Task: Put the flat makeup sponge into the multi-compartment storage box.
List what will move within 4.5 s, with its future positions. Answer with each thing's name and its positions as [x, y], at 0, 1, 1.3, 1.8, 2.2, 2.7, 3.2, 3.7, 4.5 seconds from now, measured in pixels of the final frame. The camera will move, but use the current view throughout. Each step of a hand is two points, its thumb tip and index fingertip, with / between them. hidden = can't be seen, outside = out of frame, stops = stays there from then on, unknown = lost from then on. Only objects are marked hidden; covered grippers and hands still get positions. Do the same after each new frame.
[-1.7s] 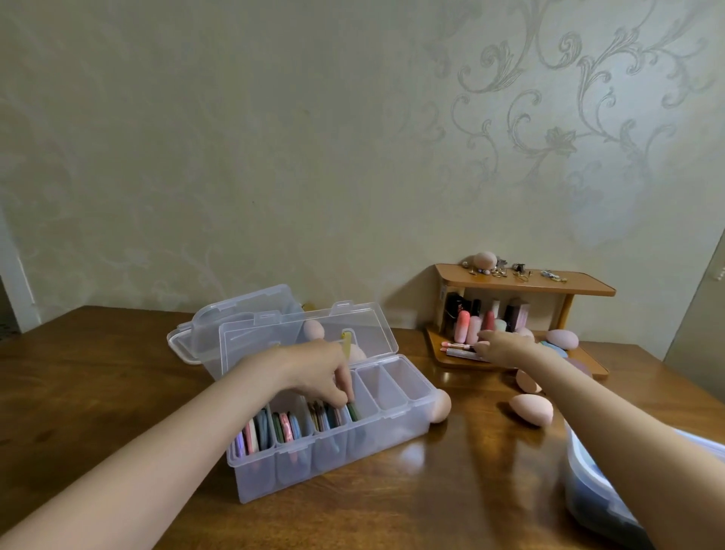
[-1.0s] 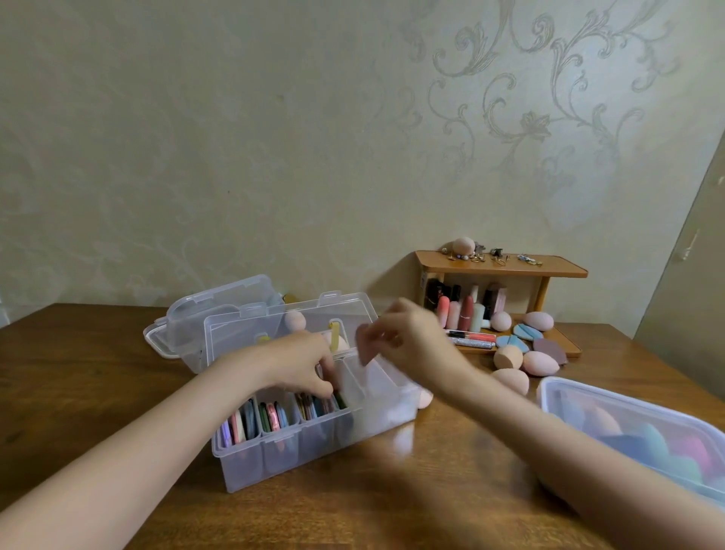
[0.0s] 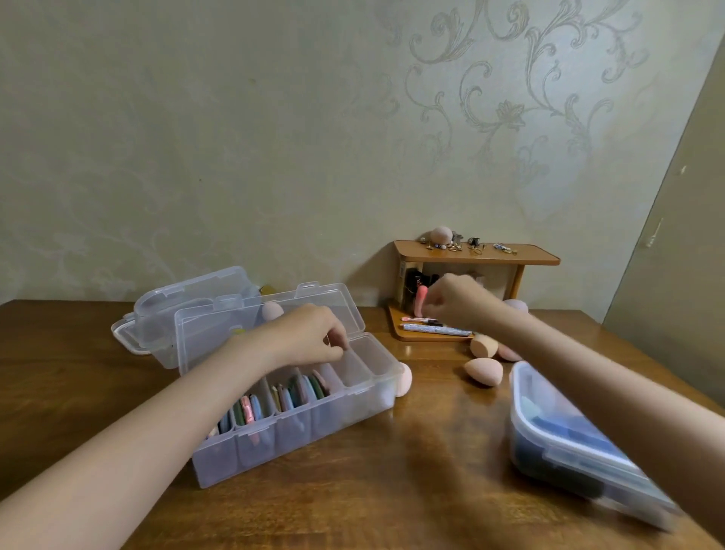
flat mauve makeup puff: [506, 315] [475, 280] [354, 323] [341, 371] [344, 381] stops
flat blue makeup puff: [489, 330] [489, 330] [489, 330] [489, 330] [489, 330] [484, 325] [372, 319] [365, 342] [353, 379]
left hand: [342, 346]/[352, 348] [362, 345]/[377, 345] [312, 352]/[337, 355] [324, 371]/[344, 358] [335, 372]/[348, 375] [336, 373]/[351, 376] [331, 376]/[341, 376] [336, 379]/[337, 372] [390, 351]/[382, 351]
right hand: [421, 302]/[423, 312] [473, 274]/[470, 281] [359, 319]/[350, 304] [344, 366]/[337, 360] [474, 285]/[467, 289] [488, 319]/[493, 322] [384, 307]/[373, 301] [347, 360]/[339, 347] [503, 336]/[503, 323]

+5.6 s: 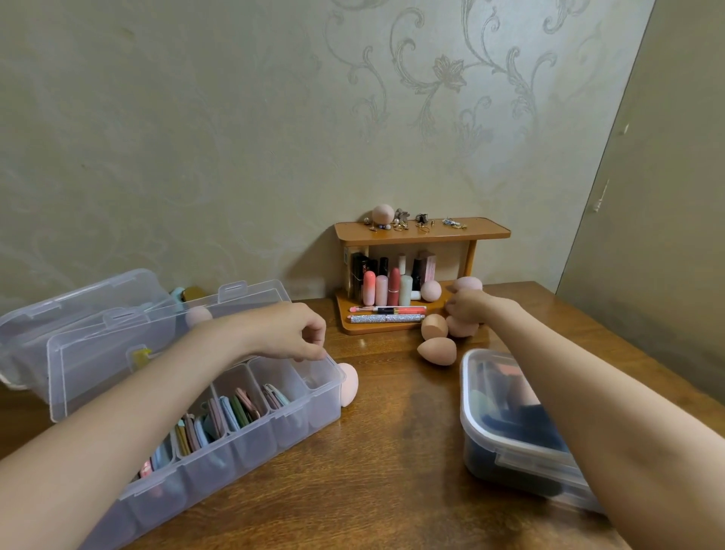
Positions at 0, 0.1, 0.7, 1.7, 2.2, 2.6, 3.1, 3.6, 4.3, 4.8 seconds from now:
clear multi-compartment box with yellow handle: [210, 448] [210, 448] [210, 448] [112, 518] outside stops
flat blue makeup puff with ribbon: hidden hidden [438, 265] [214, 417] [136, 455] stops
flat olive-yellow makeup puff: [195, 294] [195, 294] [195, 294] [195, 294] [195, 294] [196, 293] [224, 289] [164, 428] [209, 427] [209, 427]
left hand: [330, 353]/[317, 357] [330, 354]/[317, 357] [308, 340]/[313, 347] [177, 447]/[192, 450] [79, 430]/[101, 414] [102, 425]/[102, 408] [85, 420]/[104, 415] [83, 458]/[107, 454] [80, 427]/[79, 422] [81, 414]/[73, 411]
right hand: [449, 313]/[452, 303] [446, 316]/[450, 301] [435, 253]/[440, 264] [198, 406]/[184, 417] [207, 300]/[184, 284] [196, 299]/[181, 291] [213, 277]/[220, 280] [122, 444]/[112, 435] [197, 281]/[175, 281] [170, 305]/[177, 314]

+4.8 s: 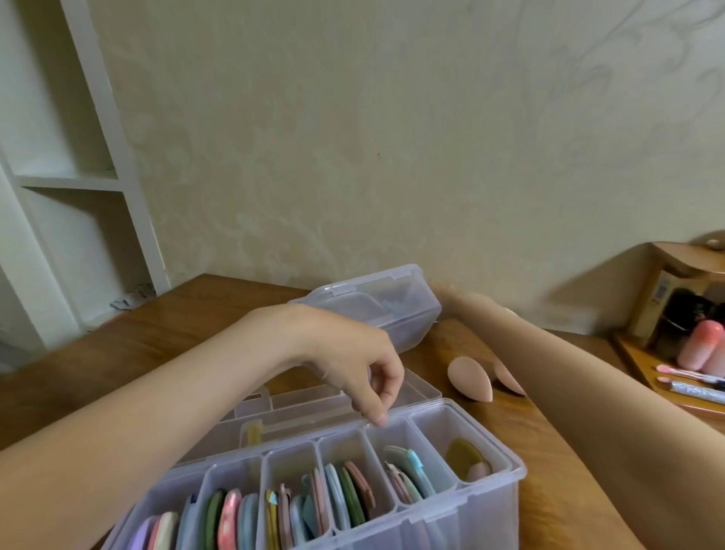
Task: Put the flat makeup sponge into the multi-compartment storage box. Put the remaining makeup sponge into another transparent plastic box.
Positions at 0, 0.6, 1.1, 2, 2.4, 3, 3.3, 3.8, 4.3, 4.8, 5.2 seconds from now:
clear multi-compartment box with yellow handle: [323, 516] [323, 516] [323, 516] [323, 516] outside outside outside outside hidden hidden hidden
flat teal makeup puff: hidden [483, 372] [547, 493] outside outside outside hidden hidden hidden hidden hidden
left hand: [392, 417]/[386, 410] [445, 462]/[463, 439] [462, 487]/[499, 466] [329, 403]/[349, 391] [229, 462]/[238, 382] [377, 356]/[389, 354] outside/[464, 515] outside/[477, 477] [417, 470]/[454, 407] unknown
right hand: [418, 303]/[422, 314] [481, 344]/[482, 315] [516, 453]/[517, 417] [522, 396]/[502, 381] [511, 443]/[487, 411] outside/[698, 389] [653, 529]/[689, 541] outside/[617, 463] outside unknown

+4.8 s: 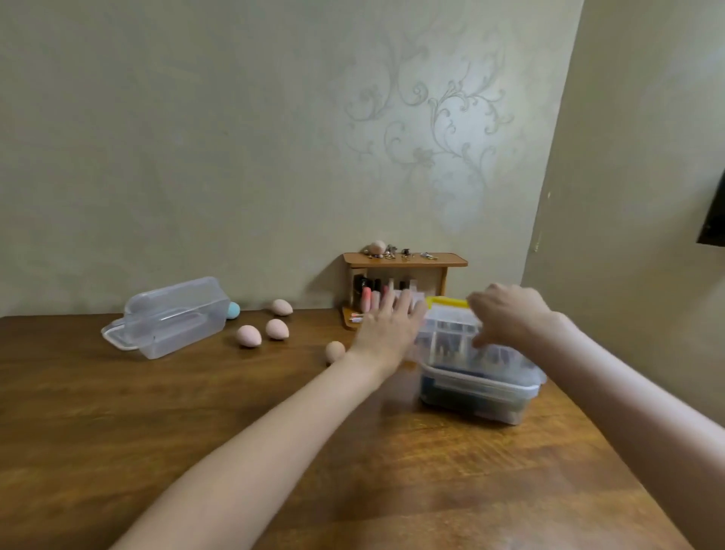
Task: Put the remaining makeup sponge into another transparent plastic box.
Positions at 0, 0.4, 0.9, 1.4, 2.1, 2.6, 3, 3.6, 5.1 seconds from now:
clear multi-compartment box with yellow handle: [470, 340] [364, 301] stops
small clear plastic box with hinged lid: [173, 318] [173, 318] [173, 318] [180, 308] [145, 337] [151, 362] [226, 344] stops
pink egg-shaped sponge: [248, 336] [248, 336] [248, 336] [248, 336] [215, 283] [161, 367] [153, 372] [144, 365] [195, 372]
light blue egg-shaped sponge: [232, 310] [232, 310] [232, 310] [232, 310] [232, 310] [232, 310] [232, 310] [232, 310] [231, 376]
left hand: [403, 322]/[416, 291] [327, 377]/[342, 357] [307, 351]/[321, 334] [154, 292]/[134, 267] [151, 362]/[139, 366] [138, 356]/[137, 321] [161, 366]/[152, 333] [151, 357]/[148, 336] [209, 358]/[197, 327]
right hand: [469, 340]/[471, 310] [386, 371]/[365, 348] [392, 353]/[385, 343] [257, 336]/[249, 334] [200, 290]/[217, 279] [158, 372]/[159, 362] [156, 372]/[162, 370] [255, 305]/[242, 299] [268, 298]/[265, 301]

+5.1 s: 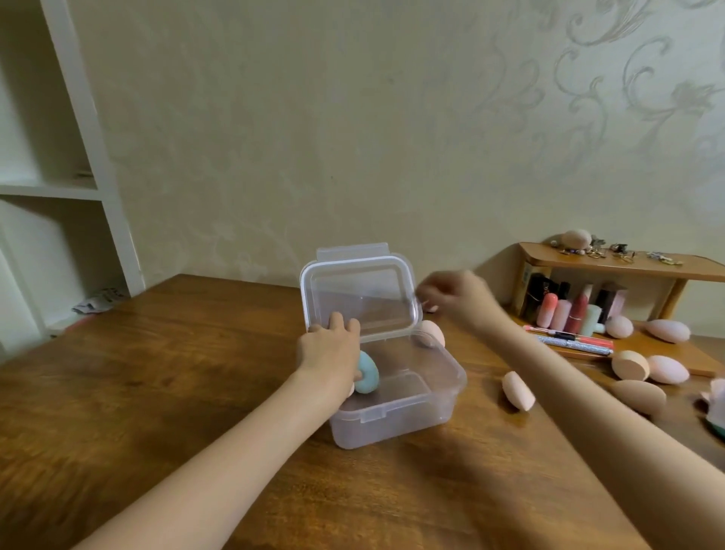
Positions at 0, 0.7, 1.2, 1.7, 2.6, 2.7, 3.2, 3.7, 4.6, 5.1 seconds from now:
pink egg-shaped sponge: [349, 389] [360, 391] [358, 390] [382, 387] [382, 387] [382, 387] [382, 387] [382, 387] hidden hidden
light blue egg-shaped sponge: [366, 373] [379, 373] [379, 376] [383, 377] [389, 372] [400, 370] [406, 368] [417, 377] [468, 370] [468, 370]
pink egg-shaped sponge: [431, 335] [421, 349] [405, 369] [408, 366] [415, 365] [427, 366] [434, 364] [445, 374] hidden hidden
pink egg-shaped sponge: [429, 305] [429, 305] [429, 305] [429, 305] [455, 268] [452, 342] [453, 368] [578, 403] stops
pink egg-shaped sponge: [518, 390] [518, 390] [518, 390] [518, 390] [518, 390] [518, 390] [522, 392] [526, 395] [464, 405] [458, 398]
left hand: [358, 364]/[347, 324] [377, 363]/[363, 324] [386, 360]/[414, 333] [390, 361]/[417, 349] [396, 358]/[425, 348] [404, 358]/[432, 347] [413, 361]/[432, 349] [424, 366]/[451, 356] [446, 373]/[461, 359] [440, 384]/[478, 349]
right hand: [432, 299]/[426, 301] [420, 344]/[411, 336] [407, 360]/[412, 370] [425, 311]/[433, 308] [446, 283]/[446, 271] [455, 339]/[439, 331] [443, 347]/[440, 338] [505, 409]/[500, 379] [443, 399]/[450, 402] [480, 397]/[461, 393]

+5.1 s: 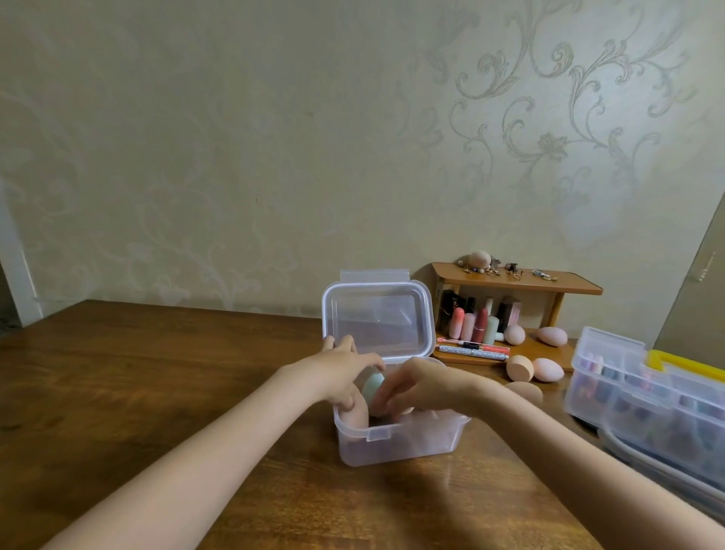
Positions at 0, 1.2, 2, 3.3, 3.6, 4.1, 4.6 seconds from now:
pink egg-shaped sponge: [353, 411] [353, 393] [395, 424] stops
pink egg-shaped sponge: [479, 260] [394, 378] [392, 408] [425, 411] [424, 409] [425, 416] [424, 416]
peach egg-shaped sponge: [526, 392] [526, 392] [526, 392] [512, 396] [474, 367] [446, 388] [445, 408]
left hand: [352, 399]/[388, 363] [348, 378]/[381, 353] [382, 393]/[398, 366] [418, 401]/[425, 370] [416, 398]/[425, 370] [417, 404]/[429, 372] [411, 404]/[446, 370]
right hand: [386, 408]/[370, 407] [388, 375]/[375, 372] [407, 393]/[398, 393] [503, 394]/[511, 375] [473, 372]/[473, 348] [444, 393]/[450, 380] [441, 406]/[451, 406]

